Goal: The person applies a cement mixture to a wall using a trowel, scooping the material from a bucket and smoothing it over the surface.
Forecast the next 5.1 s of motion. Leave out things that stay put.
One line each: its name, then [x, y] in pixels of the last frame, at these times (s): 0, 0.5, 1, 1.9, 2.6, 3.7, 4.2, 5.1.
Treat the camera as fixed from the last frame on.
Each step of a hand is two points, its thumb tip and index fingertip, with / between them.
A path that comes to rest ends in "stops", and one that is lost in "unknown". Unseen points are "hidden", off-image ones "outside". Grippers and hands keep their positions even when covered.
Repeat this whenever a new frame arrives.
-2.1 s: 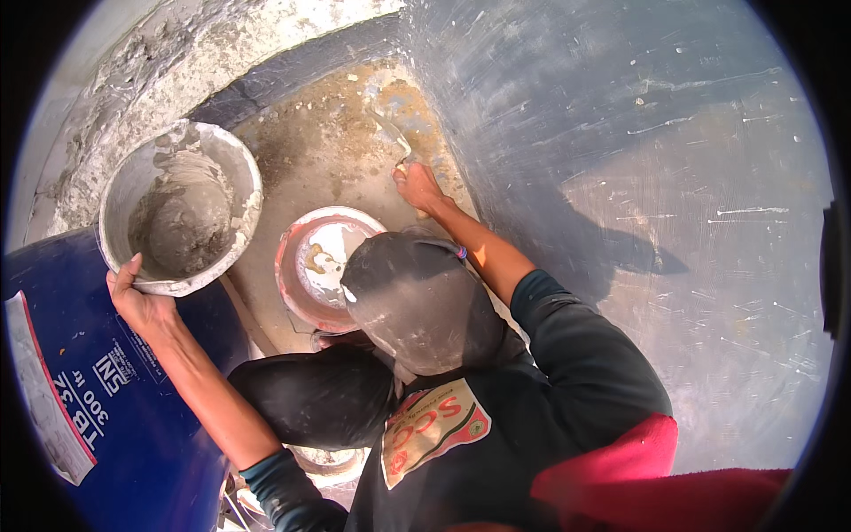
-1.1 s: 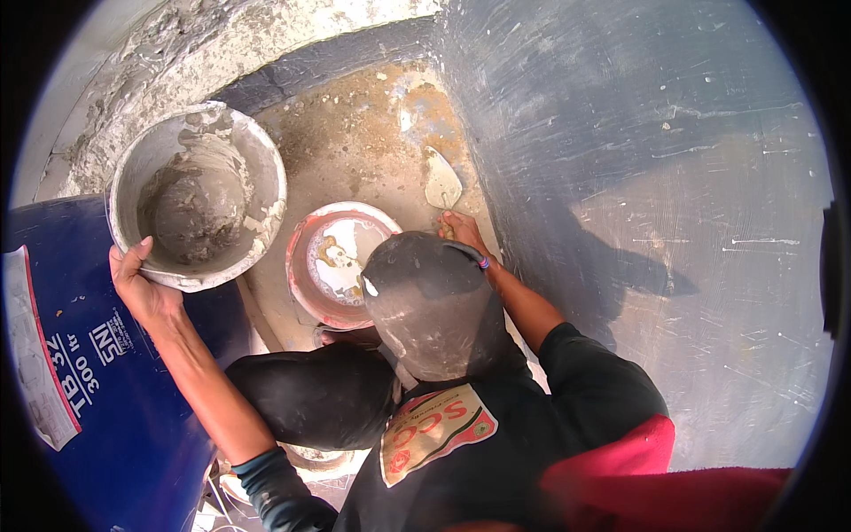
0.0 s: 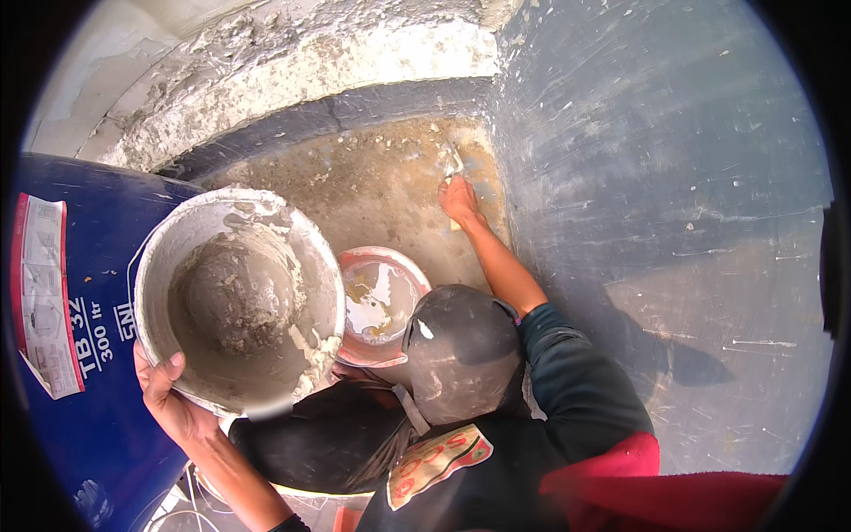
white cement bucket: [239, 301] [248, 333] [252, 337] [249, 327] [247, 318] [248, 336] stops
trowel with pale handle: [451, 169] [427, 174] [498, 158] [413, 216] [465, 242] [392, 154] [376, 146] [261, 160]
left hand: [176, 362]/[156, 318] [190, 399]/[167, 355] [191, 402]/[167, 357] [185, 395]/[163, 353] [182, 380]/[163, 340] [194, 406]/[167, 364] [200, 409]/[174, 368] [209, 416]/[181, 375]
right hand: [441, 183]/[448, 188] [417, 199]/[427, 200] [480, 174]/[490, 177] [427, 244]/[434, 241] [474, 273]/[480, 270] [395, 176]/[406, 177] [395, 162]/[401, 158] [282, 174]/[287, 177]

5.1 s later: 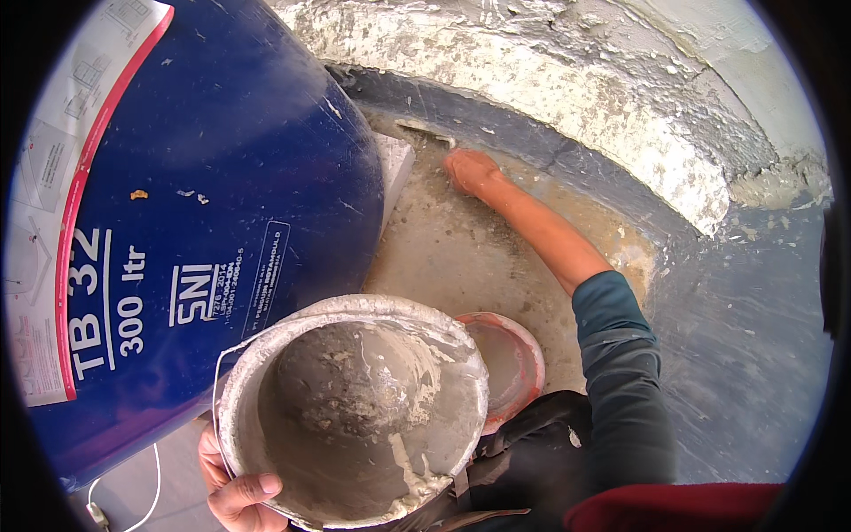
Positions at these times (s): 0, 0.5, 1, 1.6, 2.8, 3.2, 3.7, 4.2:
white cement bucket: [352, 410] [353, 407] [344, 411] [346, 416] [350, 410] [361, 420] [486, 342] [523, 221]
trowel with pale handle: [440, 137] [453, 145] [468, 188] [448, 126] [568, 241] [499, 228] [641, 233] [655, 291]
left hand: [268, 487]/[242, 415] [261, 477]/[236, 399] [258, 483]/[230, 404] [262, 482]/[236, 412] [257, 474]/[230, 405] [275, 456]/[258, 420] [382, 266]/[372, 247] [470, 183]/[466, 166]
right hand: [454, 169]/[457, 173] [475, 171]/[482, 170] [494, 216]/[502, 214] [480, 152]/[492, 145] [575, 255]/[569, 270] [507, 235]/[503, 251] [650, 248]/[634, 266] [662, 311]/[644, 323]

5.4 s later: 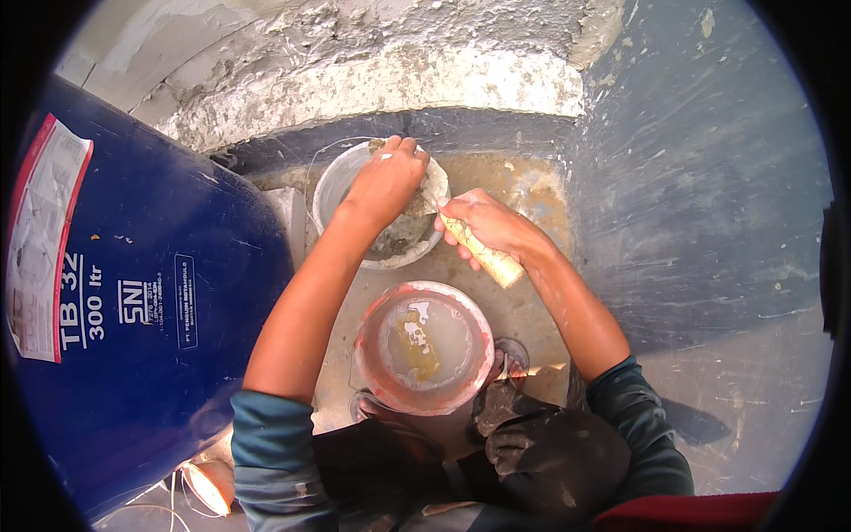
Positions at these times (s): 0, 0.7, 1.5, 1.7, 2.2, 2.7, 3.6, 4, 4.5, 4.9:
trowel with pale handle: [439, 207] [413, 170] [440, 155] [432, 162] [426, 178] [528, 214] [537, 249] [553, 254] [537, 331] [525, 292]
red water bucket: [424, 347] [424, 347] [424, 347] [424, 347] [424, 347] [402, 363] [366, 377] stops
left hand: [408, 174]/[416, 164] [313, 255]/[314, 247] [262, 453]/[265, 452] [208, 458]/[198, 459] [352, 378]/[346, 358] [363, 403]/[359, 384] [411, 378]/[426, 364] [475, 331]/[477, 329] [451, 432]/[450, 431] [468, 384]/[466, 377]
right hand: [439, 202]/[443, 229] [442, 216]/[452, 211] [466, 180]/[485, 194] [457, 186]/[476, 201] [453, 216]/[473, 217] [535, 230]/[536, 247] [541, 270]/[537, 285] [557, 275]/[549, 292] [539, 344]/[533, 360] [539, 321]/[549, 335]

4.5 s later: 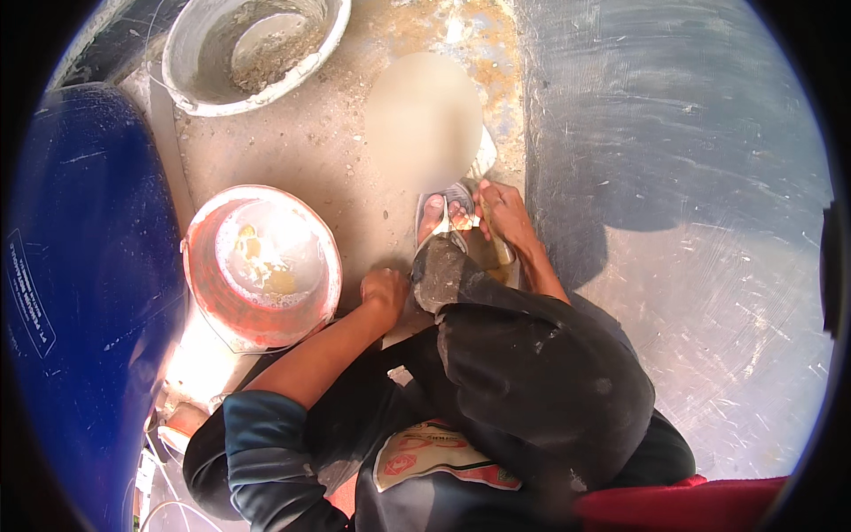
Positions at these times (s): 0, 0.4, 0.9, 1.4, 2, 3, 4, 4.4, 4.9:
white cement bucket: [257, 44] [257, 44] [257, 44] [257, 44] hidden hidden [322, 56] [166, 220] [189, 339]
trowel with pale handle: [481, 168] [463, 118] [497, 144] [499, 133] [358, 90] [285, 62] outside outside [256, 13]
left hand: [390, 299]/[390, 298] [400, 238]/[397, 230] [404, 160]/[402, 147] [179, 78]/[137, 84] [65, 102]/[75, 77] [34, 182]/[48, 165] [252, 131]/[244, 100] [140, 387]/[112, 302] [204, 471]/[152, 408]
right hand: [484, 183]/[478, 204] [485, 155]/[499, 173] [505, 170]/[503, 189] [501, 157]/[495, 176] [368, 106]/[387, 128] [291, 71]/[298, 93] [481, 5]/[485, 7] [347, 4]/outside [291, 27]/[294, 17]

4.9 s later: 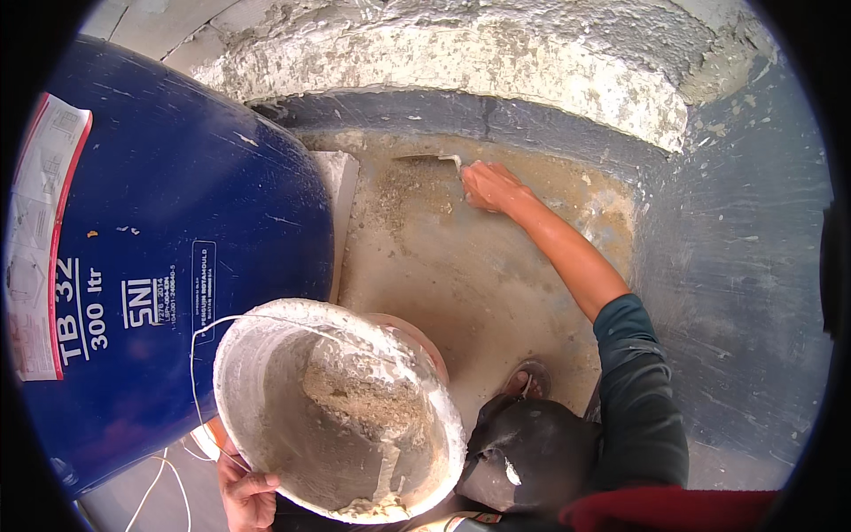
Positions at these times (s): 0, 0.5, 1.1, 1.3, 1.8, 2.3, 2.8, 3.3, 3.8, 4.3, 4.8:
white cement bucket: [340, 410] [333, 401] [330, 398] [333, 395] [333, 394] [333, 396] [331, 366] [383, 215] [519, 187] [532, 188] [532, 188]
trowel with pale handle: [443, 158] [371, 126] [362, 123] [364, 134] [445, 153] [458, 183] [445, 231] [473, 251] [509, 287] [439, 292] [415, 256]
left hand: [277, 482]/[253, 421] [276, 481]/[254, 426] [277, 477]/[255, 426] [277, 474]/[254, 425] [275, 469]/[252, 421] [272, 474]/[249, 421] [255, 461]/[234, 402] [276, 285]/[282, 250] [476, 220]/[466, 203] [440, 213]/[421, 200] [385, 252]/[379, 217]
right hand: [467, 186]/[471, 177] [381, 153]/[384, 157] [390, 145]/[389, 141] [392, 152]/[393, 147] [472, 187]/[477, 180] [480, 222]/[483, 213] [471, 275]/[476, 270] [473, 278]/[478, 274] [510, 296]/[505, 308] [419, 270]/[419, 282] [416, 272]/[415, 286]

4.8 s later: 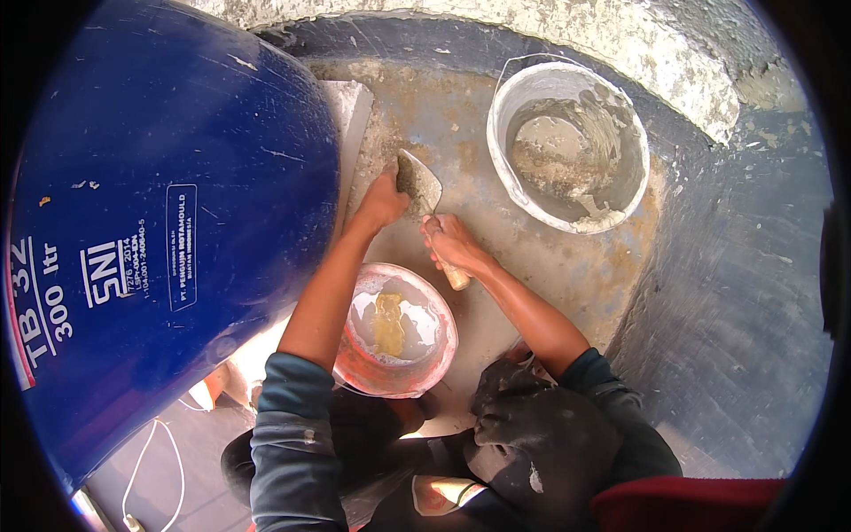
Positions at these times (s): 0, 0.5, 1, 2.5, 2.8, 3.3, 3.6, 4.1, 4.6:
trowel with pale handle: [427, 202] [487, 174] [541, 172] [410, 206] [419, 215] [595, 165] [614, 168] [635, 182] [635, 171]
left hand: [394, 195]/[390, 157] [371, 180]/[363, 148] [380, 195]/[371, 177] [387, 185]/[378, 170] [368, 184]/[373, 173] [378, 184]/[381, 184] [489, 140]/[501, 140] [533, 147]/[542, 127] [554, 116]/[556, 116]
right hand: [427, 219]/[424, 235] [507, 217]/[486, 233] [542, 257]/[558, 240] [412, 217]/[426, 234] [432, 233]/[435, 249] [596, 220]/[606, 223] [607, 227]/[613, 229] [621, 233]/[614, 241] [621, 232]/[627, 226]

